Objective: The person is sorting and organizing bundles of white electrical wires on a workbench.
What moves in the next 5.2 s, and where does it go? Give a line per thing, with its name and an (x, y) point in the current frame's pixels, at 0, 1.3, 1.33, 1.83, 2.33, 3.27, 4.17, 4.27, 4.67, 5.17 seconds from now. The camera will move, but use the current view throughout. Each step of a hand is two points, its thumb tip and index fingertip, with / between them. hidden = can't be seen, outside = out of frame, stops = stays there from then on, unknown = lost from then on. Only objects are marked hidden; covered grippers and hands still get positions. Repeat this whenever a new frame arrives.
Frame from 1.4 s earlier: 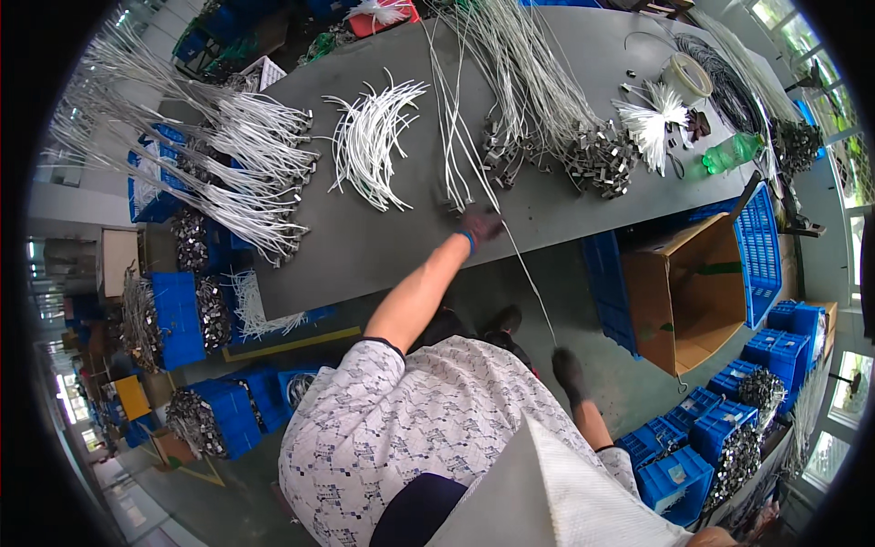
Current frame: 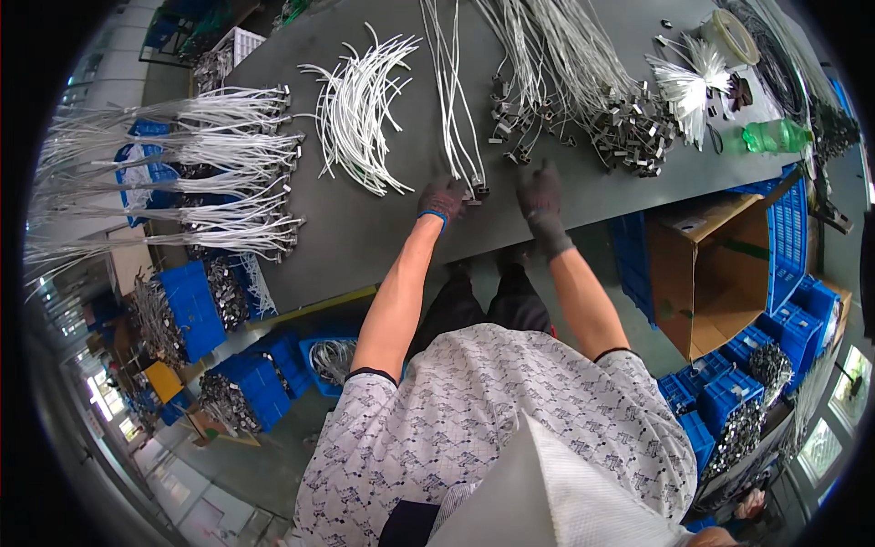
long wire with metal clip: hidden (570, 221) (577, 221) (551, 237) (531, 206) (456, 78) hidden hidden hidden hidden
short white sleeve tube: hidden (452, 168) (463, 169) (484, 111) (493, 121) (475, 128) (497, 124) (497, 124) (497, 124) hidden
long wire with metal clip: hidden hidden hidden hidden hidden hidden (537, 106) (544, 132) (577, 211) (552, 270)
short white sleeve tube: hidden hidden hidden hidden hidden hidden (402, 155) (397, 154) (476, 158) (496, 141)
left hand: (465, 182)/(465, 186) (498, 226)/(502, 226) (511, 228)/(515, 227) (548, 159)/(547, 163) (528, 200)/(528, 198) (467, 196)/(467, 188) (435, 195)/(439, 201) (431, 198)/(436, 205) (509, 222)/(513, 225) (552, 204)/(553, 207)
right hand: (521, 168)/(539, 162) (595, 416)/(597, 417) (599, 418)/(600, 419) (602, 439)/(603, 439) (589, 352)/(589, 354) (515, 160)/(526, 168) (518, 253)/(522, 241) (529, 282)/(533, 270) (585, 385)/(586, 383) (590, 409)/(590, 407)

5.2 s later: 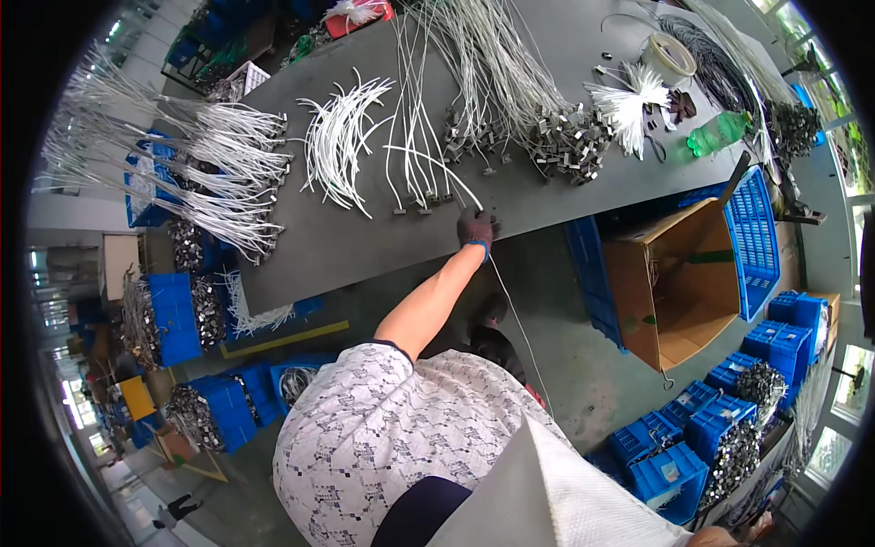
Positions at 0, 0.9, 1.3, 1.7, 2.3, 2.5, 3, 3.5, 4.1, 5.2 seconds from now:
long wire with metal clip: (503, 287) (484, 244) (483, 229) (434, 151) (409, 115) (421, 111) hidden hidden hidden hidden
short white sleeve tube: (440, 164) (382, 120) (452, 155) (436, 151) (430, 154) (442, 149) (431, 158) hidden hidden hidden
long wire with metal clip: hidden hidden hidden hidden hidden hidden hidden (488, 178) (510, 260) (421, 110)
short white sleeve tube: hidden hidden hidden hidden hidden hidden (357, 178) (349, 185) (440, 183) (454, 166)
left hand: (488, 212)/(490, 215) (415, 132)/(414, 137) (466, 216)/(471, 213) (461, 194)/(461, 202) (426, 199)/(430, 206) (421, 189)/(415, 190) (372, 212)/(365, 219) (363, 220)/(367, 225) (490, 220)/(489, 219) (472, 231)/(472, 236)
right hand: (556, 424)/(556, 423) (556, 440)/(559, 438) (538, 424)/(541, 424) (491, 303)/(493, 296) (443, 191)/(446, 201) (444, 189)/(456, 182) (479, 172)/(490, 163) (515, 293)/(519, 292) (553, 423)/(553, 420) (485, 226)/(476, 229)

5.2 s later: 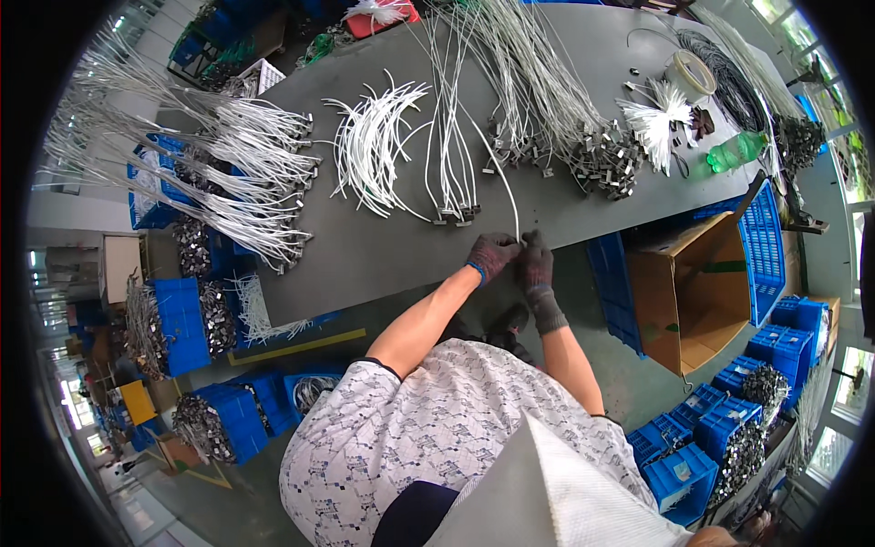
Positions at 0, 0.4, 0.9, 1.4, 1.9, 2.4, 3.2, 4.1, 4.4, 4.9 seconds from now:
long wire with metal clip: (472, 120) (451, 120) hidden hidden hidden hidden hidden hidden hidden hidden
short white sleeve tube: (505, 179) (468, 164) hidden hidden hidden hidden hidden hidden hidden hidden
long wire with metal clip: hidden hidden hidden (554, 186) (573, 254) (552, 256) (517, 242) (541, 234) (532, 182) (473, 123)
short white sleeve tube: hidden hidden (390, 191) (388, 193) (490, 185) (503, 135) (428, 127) (525, 159) (514, 142) (493, 173)
left hand: (522, 244)/(520, 249) (476, 216)/(480, 221) (423, 220)/(417, 230) (426, 230)/(429, 234) (536, 235)/(537, 233) (545, 166)/(542, 168) (459, 144)/(461, 145) (539, 197)/(538, 201) (543, 185)/(542, 192) (511, 229)/(516, 234)
right hand: (536, 240)/(524, 242) (511, 205)/(509, 210) (540, 170)/(545, 177) (562, 310)/(567, 326) (581, 417)/(585, 414) (582, 450)/(584, 450) (576, 430)/(578, 426) (581, 413)/(584, 411) (556, 336)/(556, 333) (514, 243)/(516, 226)

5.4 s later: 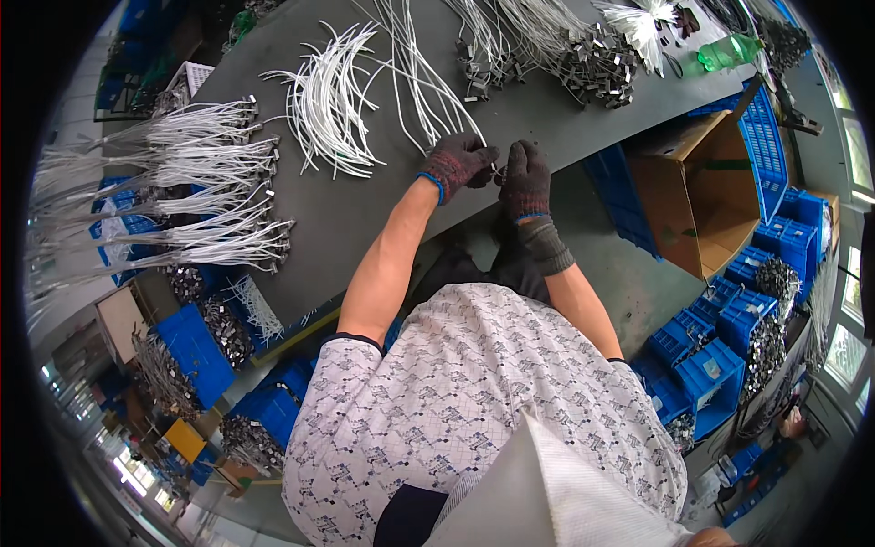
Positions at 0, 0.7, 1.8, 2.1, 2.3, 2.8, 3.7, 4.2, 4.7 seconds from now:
long wire with metal clip: (420, 57) (470, 46) hidden hidden hidden hidden hidden hidden hidden
short white sleeve tube: (455, 100) (490, 89) hidden hidden hidden hidden hidden hidden hidden
long wire with metal clip: hidden hidden hidden hidden hidden hidden (550, 128) (545, 184) (517, 159)
short white sleeve tube: hidden hidden hidden hidden hidden (412, 135) (446, 91) (465, 118) (430, 45)
left hand: (496, 148)/(491, 158) (514, 141)/(511, 149) (364, 117)/(359, 121) (347, 129)/(344, 135) (361, 148)/(357, 153) (432, 197)/(428, 198) (463, 159)/(466, 158) (541, 133)/(533, 132) (469, 73)/(467, 76)
right hand: (516, 146)/(516, 144) (518, 135)/(504, 149) (593, 211)/(589, 213) (559, 167)/(560, 159) (482, 120)/(485, 104) (520, 95)/(521, 96) (601, 306)/(602, 306) (617, 363)/(620, 360) (626, 344)/(626, 341)

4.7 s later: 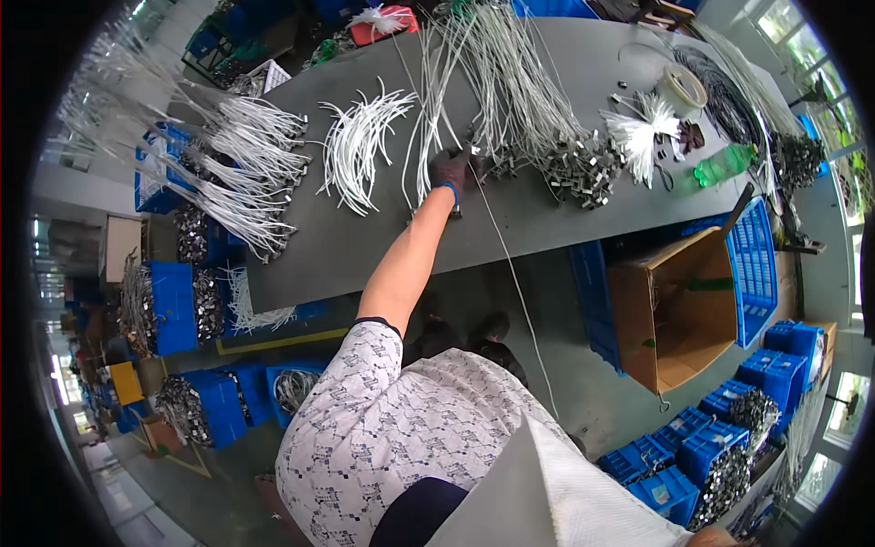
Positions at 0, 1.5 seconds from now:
long wire with metal clip: (503, 246) (443, 128)
short white sleeve tube: (446, 120) (457, 168)
left hand: (468, 151)/(467, 154) (448, 216)/(445, 220)
right hand: (558, 444)/(560, 442) (479, 179)/(476, 183)

